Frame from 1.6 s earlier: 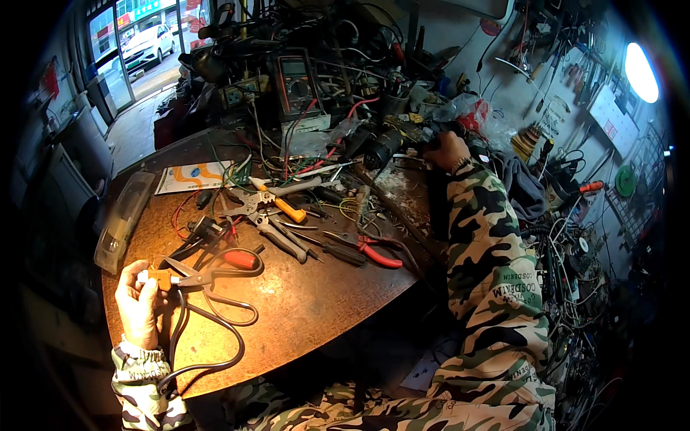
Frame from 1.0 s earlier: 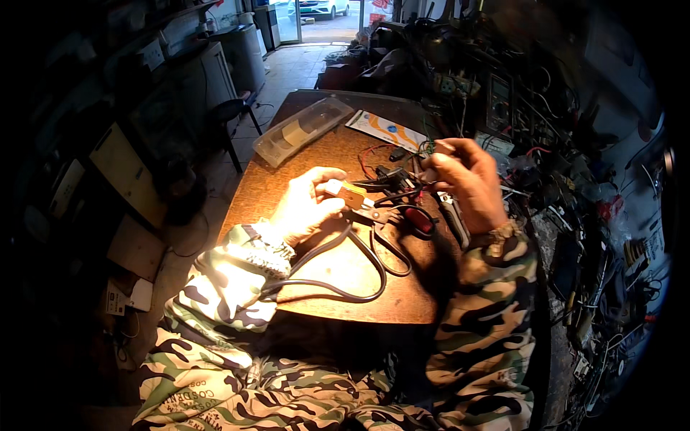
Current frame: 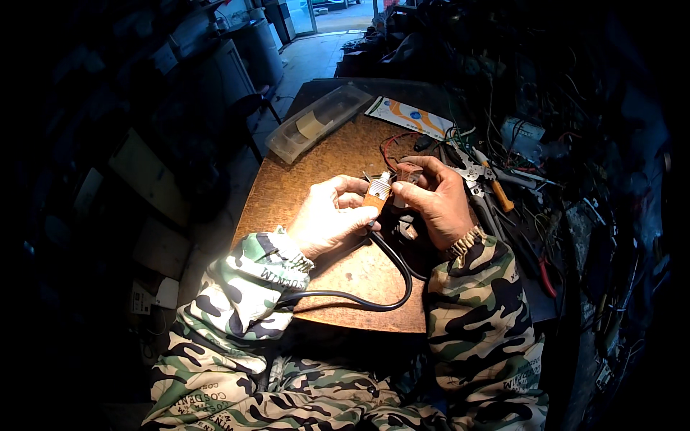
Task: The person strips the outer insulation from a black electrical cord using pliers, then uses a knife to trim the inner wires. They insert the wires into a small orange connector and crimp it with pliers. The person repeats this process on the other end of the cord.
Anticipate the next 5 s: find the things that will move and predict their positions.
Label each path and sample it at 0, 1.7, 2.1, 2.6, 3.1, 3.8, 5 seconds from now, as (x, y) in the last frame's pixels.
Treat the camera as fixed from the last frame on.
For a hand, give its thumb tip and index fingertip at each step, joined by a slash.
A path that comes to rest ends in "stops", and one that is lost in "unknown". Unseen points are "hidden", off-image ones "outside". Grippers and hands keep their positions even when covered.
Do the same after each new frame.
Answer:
right hand: (400, 183)/(403, 165) (406, 171)/(401, 176) (403, 173)/(398, 179) (409, 173)/(405, 178) (405, 172)/(399, 175) (409, 175)/(399, 175) (411, 170)/(396, 174)

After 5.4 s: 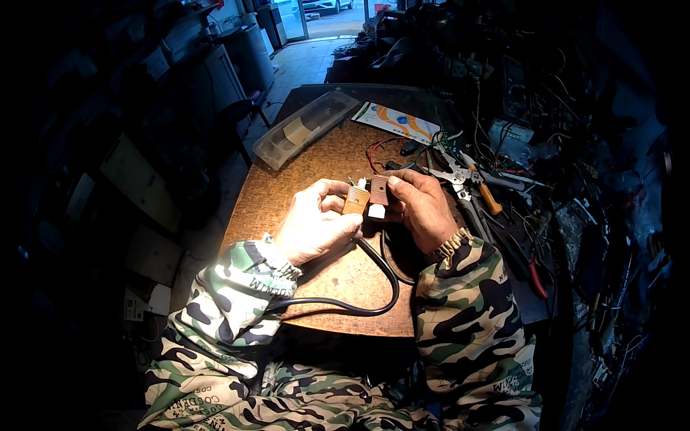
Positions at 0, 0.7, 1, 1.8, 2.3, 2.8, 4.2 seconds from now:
orange connector with white tip: (356, 201) (344, 201) (343, 202) (344, 182) (347, 196) (345, 198) (351, 204)
brown connector with white end: (378, 196) hidden hidden (423, 157) (384, 191) (381, 192) (377, 199)
left hand: (360, 217)/(349, 190) (346, 215)/(341, 190) (345, 212)/(339, 190) (344, 201)/(342, 165) (361, 214)/(349, 178) (359, 217)/(349, 182) (368, 221)/(355, 188)
right hand: (393, 179)/(380, 180) (570, 194)/(571, 190) (605, 237)/(606, 219) (442, 166)/(419, 129) (402, 193)/(381, 167) (396, 190)/(379, 173) (391, 167)/(379, 195)

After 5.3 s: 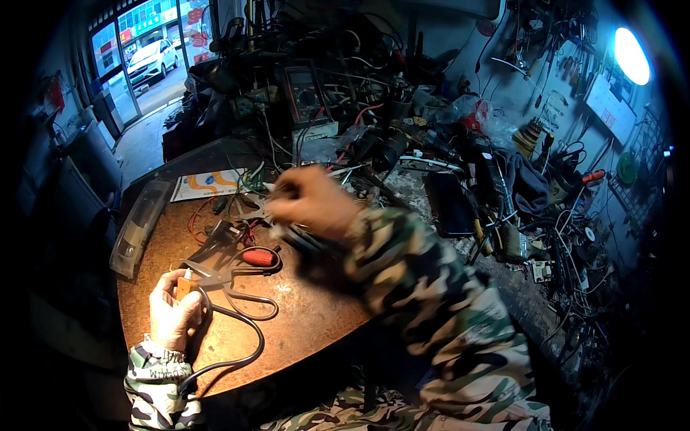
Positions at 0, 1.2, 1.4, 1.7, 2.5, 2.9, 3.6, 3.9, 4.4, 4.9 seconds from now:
orange connector with white tip: (185, 288) (164, 281) (163, 270) (175, 281) (177, 279) (182, 282) (184, 287) (181, 288) (182, 275) (179, 276)
brown connector with white end: hidden (284, 183) (205, 256) (206, 267) (204, 268) (206, 264) (206, 267) (204, 268) (208, 258) (205, 257)
left hand: (199, 292)/(185, 271) (181, 279)/(175, 271) (169, 262)/(175, 266) (187, 280)/(187, 273) (193, 282)/(188, 271) (203, 285)/(190, 267) (203, 288)/(192, 273) (201, 289)/(191, 275) (191, 291)/(181, 256) (176, 291)/(177, 258)
right hand: (268, 210)/(276, 205) (284, 189)/(272, 181) (201, 258)/(198, 247) (201, 251)/(196, 250) (199, 250)/(197, 250) (198, 263)/(194, 249) (205, 263)/(191, 250) (204, 264)/(188, 253) (207, 254)/(195, 239) (199, 254)/(195, 237)

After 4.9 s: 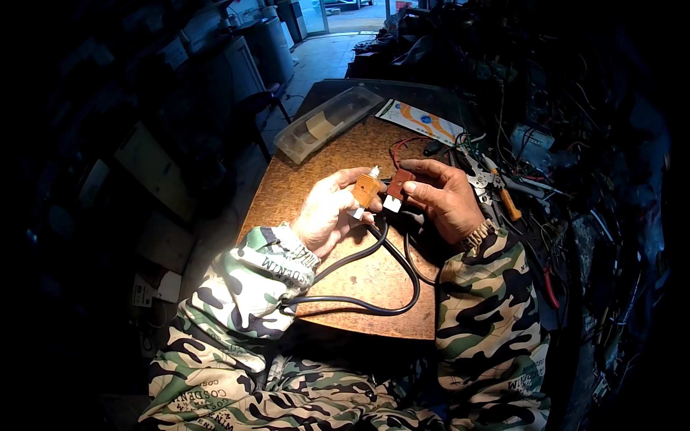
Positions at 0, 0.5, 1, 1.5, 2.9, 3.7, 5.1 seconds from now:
orange connector with white tip: (365, 191) (374, 189) (371, 170) (356, 156) (332, 142) (350, 163) (351, 166)
brown connector with white end: (398, 189) (443, 179) (450, 184) (475, 171) hidden (473, 196) (473, 196)
metal scissors with loop handles: (410, 222) (410, 222) (410, 222) (410, 222) (413, 197) (499, 201) hidden
grey-handled wire stripper pliers: (482, 180) (482, 180) (482, 180) (482, 180) (482, 180) (482, 180) (425, 117)
left hand: (357, 203)/(370, 173) (379, 207)/(380, 172) (378, 194)/(374, 154) (365, 165)/(359, 148) (333, 150)/(329, 141) (346, 169)/(341, 147) (391, 209)/(380, 208)
right hand: (407, 184)/(402, 165) (441, 176)/(444, 163) (441, 179)/(446, 170) (472, 173)/(484, 158) (442, 215)/(454, 196) (494, 234)/(519, 175) (426, 150)/(431, 166)

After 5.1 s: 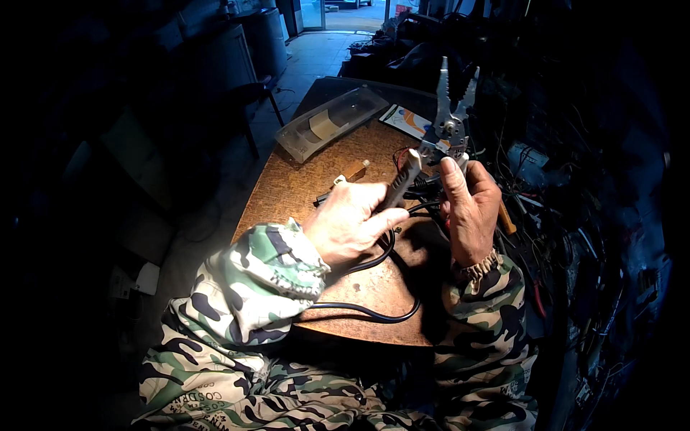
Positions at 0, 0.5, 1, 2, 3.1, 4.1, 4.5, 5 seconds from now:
grey-handled wire stripper pliers: (448, 131) (497, 156) (411, 181) (432, 168) (414, 181) (403, 182) stops
left hand: (401, 217)/(388, 215) (388, 193)/(384, 187) (378, 198)/(353, 204) (352, 142)/(366, 141) (365, 152)/(372, 154) (362, 148)/(371, 153) (357, 149)/(365, 150) (361, 160)/(358, 151)
right hand: (443, 162)/(443, 178) (453, 170)/(478, 138) (410, 214)/(421, 213) (427, 195)/(445, 169) (423, 214)/(436, 176) (418, 217)/(432, 198) (418, 210)/(435, 199) (416, 219)/(430, 203)

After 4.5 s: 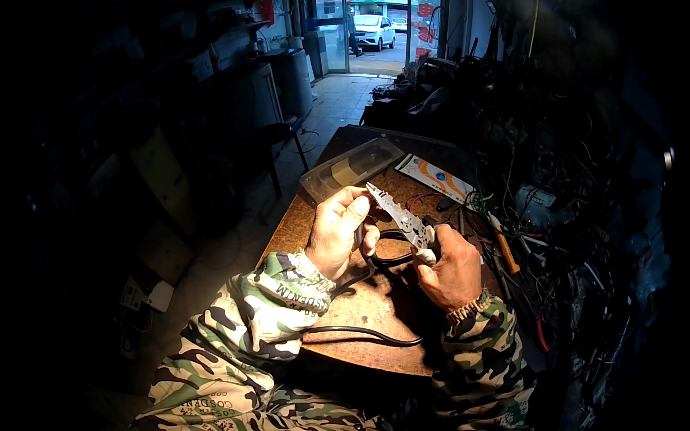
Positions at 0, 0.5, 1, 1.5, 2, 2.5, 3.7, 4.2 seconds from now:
left hand: (367, 197)/(375, 197) (370, 207)/(368, 198) (373, 201)/(378, 200) (376, 201)/(378, 205) (374, 202)/(378, 202) (371, 201)/(375, 200) (375, 201)/(378, 202) (397, 223)/(394, 206)

